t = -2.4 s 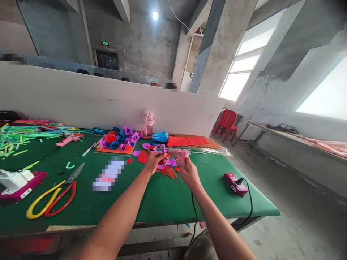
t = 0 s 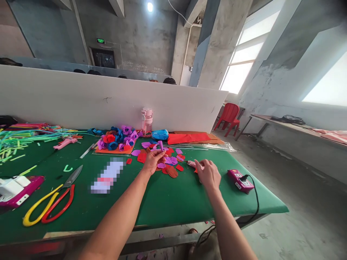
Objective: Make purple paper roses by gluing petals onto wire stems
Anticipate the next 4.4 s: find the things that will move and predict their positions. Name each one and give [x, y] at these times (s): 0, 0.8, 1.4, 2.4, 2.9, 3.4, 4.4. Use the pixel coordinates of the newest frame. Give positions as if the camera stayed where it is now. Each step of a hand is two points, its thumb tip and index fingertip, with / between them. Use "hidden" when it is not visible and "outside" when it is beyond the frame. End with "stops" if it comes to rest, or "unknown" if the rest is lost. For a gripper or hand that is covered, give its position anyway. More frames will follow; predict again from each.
purple rosebud on wire stem: [161, 145] [164, 143] [150, 137] [160, 140] [165, 142] [165, 142] [162, 138]
purple paper petal: [156, 151] [160, 148] [155, 148] [163, 150] [167, 151] [174, 148] [174, 148]
left hand: [165, 152]/[166, 152] [165, 152]/[165, 152] [156, 145]/[154, 146] unknown
right hand: [195, 160]/[197, 164] [166, 152]/[164, 157] [175, 147]/[171, 151] [182, 149]/[178, 150] [180, 147]/[176, 152] [174, 147]/[172, 149] [175, 147]/[174, 150]

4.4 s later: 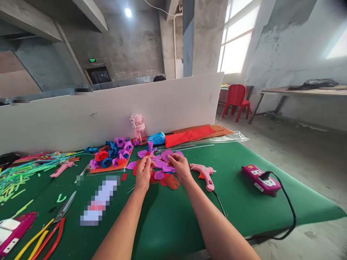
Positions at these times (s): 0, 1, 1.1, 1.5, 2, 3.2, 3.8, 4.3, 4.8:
purple rosebud on wire stem: [150, 147] [161, 151] [162, 151] [163, 153] [162, 153] [163, 155] [153, 150] [152, 151] [145, 152]
purple paper petal: [167, 155] [167, 154] [168, 154] [168, 154] [166, 153] [166, 155] [167, 153] [159, 167] [158, 166]
left hand: [152, 158]/[154, 158] [165, 163]/[164, 162] [165, 163]/[164, 162] [166, 164]/[165, 163] [164, 164]/[163, 162] [164, 164]/[164, 164] [157, 161]/[158, 162] [158, 163]/[157, 164] [155, 162]/[153, 163]
right hand: [168, 155]/[168, 157] [168, 155]/[167, 157] [168, 154]/[167, 157] [168, 154]/[167, 158] [167, 155]/[165, 158] [168, 153]/[166, 161] [170, 153]/[168, 158] [160, 165]/[161, 171] [166, 160]/[165, 167]

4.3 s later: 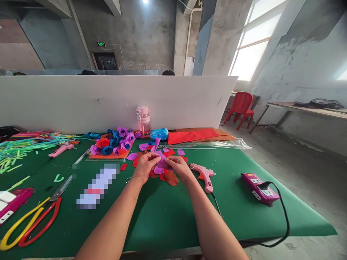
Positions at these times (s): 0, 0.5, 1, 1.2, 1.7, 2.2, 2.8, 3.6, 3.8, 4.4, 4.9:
pink hot glue gun with black cord: [204, 173] [204, 173] [204, 173] [204, 173] [206, 174] [207, 194] [188, 197] [174, 195] [174, 195] [175, 192] [176, 191]
purple rosebud on wire stem: [157, 144] [150, 144] [160, 151] [161, 167] [158, 174] stops
purple paper petal: [162, 162] [161, 160] [165, 171] [162, 190] [159, 194] [158, 195] [159, 198] stops
left hand: [162, 157]/[160, 158] [159, 156]/[157, 156] [165, 166]/[162, 166] [162, 184]/[159, 182] [159, 188]/[157, 188] [155, 191]/[158, 189] [155, 195]/[162, 189] stops
right hand: [164, 159]/[164, 166] [170, 155]/[167, 162] [188, 174]/[188, 176] [213, 180]/[213, 183] [205, 181]/[209, 190] [203, 208]/[204, 207] [183, 214]/[185, 214] [173, 212]/[175, 217] [172, 211]/[174, 214] [172, 207]/[176, 212] [174, 206]/[178, 209]

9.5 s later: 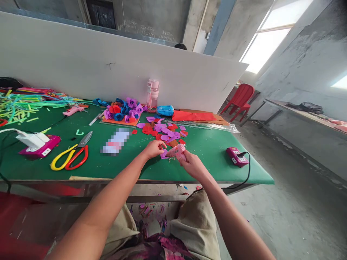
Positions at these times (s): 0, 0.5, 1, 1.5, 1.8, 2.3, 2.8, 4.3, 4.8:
pink hot glue gun with black cord: [178, 151] [177, 151] [181, 150] [180, 150] [180, 150] [178, 151] [179, 151] [197, 146] [204, 149]
purple rosebud on wire stem: [165, 139] [165, 139] [165, 139] [165, 139] [165, 139] [165, 139] [165, 139] [173, 115] [167, 113]
purple paper petal: [164, 155] [164, 154] [165, 155] [164, 155] [164, 155] [164, 154] [164, 154] [168, 137] [166, 128]
left hand: [162, 152]/[166, 149] [162, 152]/[166, 149] [162, 152]/[166, 149] [162, 152]/[166, 149] [162, 152]/[166, 149] [162, 152]/[166, 149] [162, 152]/[166, 149] [168, 134]/[169, 129] [166, 124]/[165, 122]
right hand: [178, 157]/[179, 160] [178, 156]/[179, 160] [181, 156]/[183, 161] [182, 156]/[183, 160] [182, 157]/[183, 160] [179, 156]/[180, 159] [179, 156]/[181, 159] [194, 137]/[194, 143] [167, 128]/[166, 131]

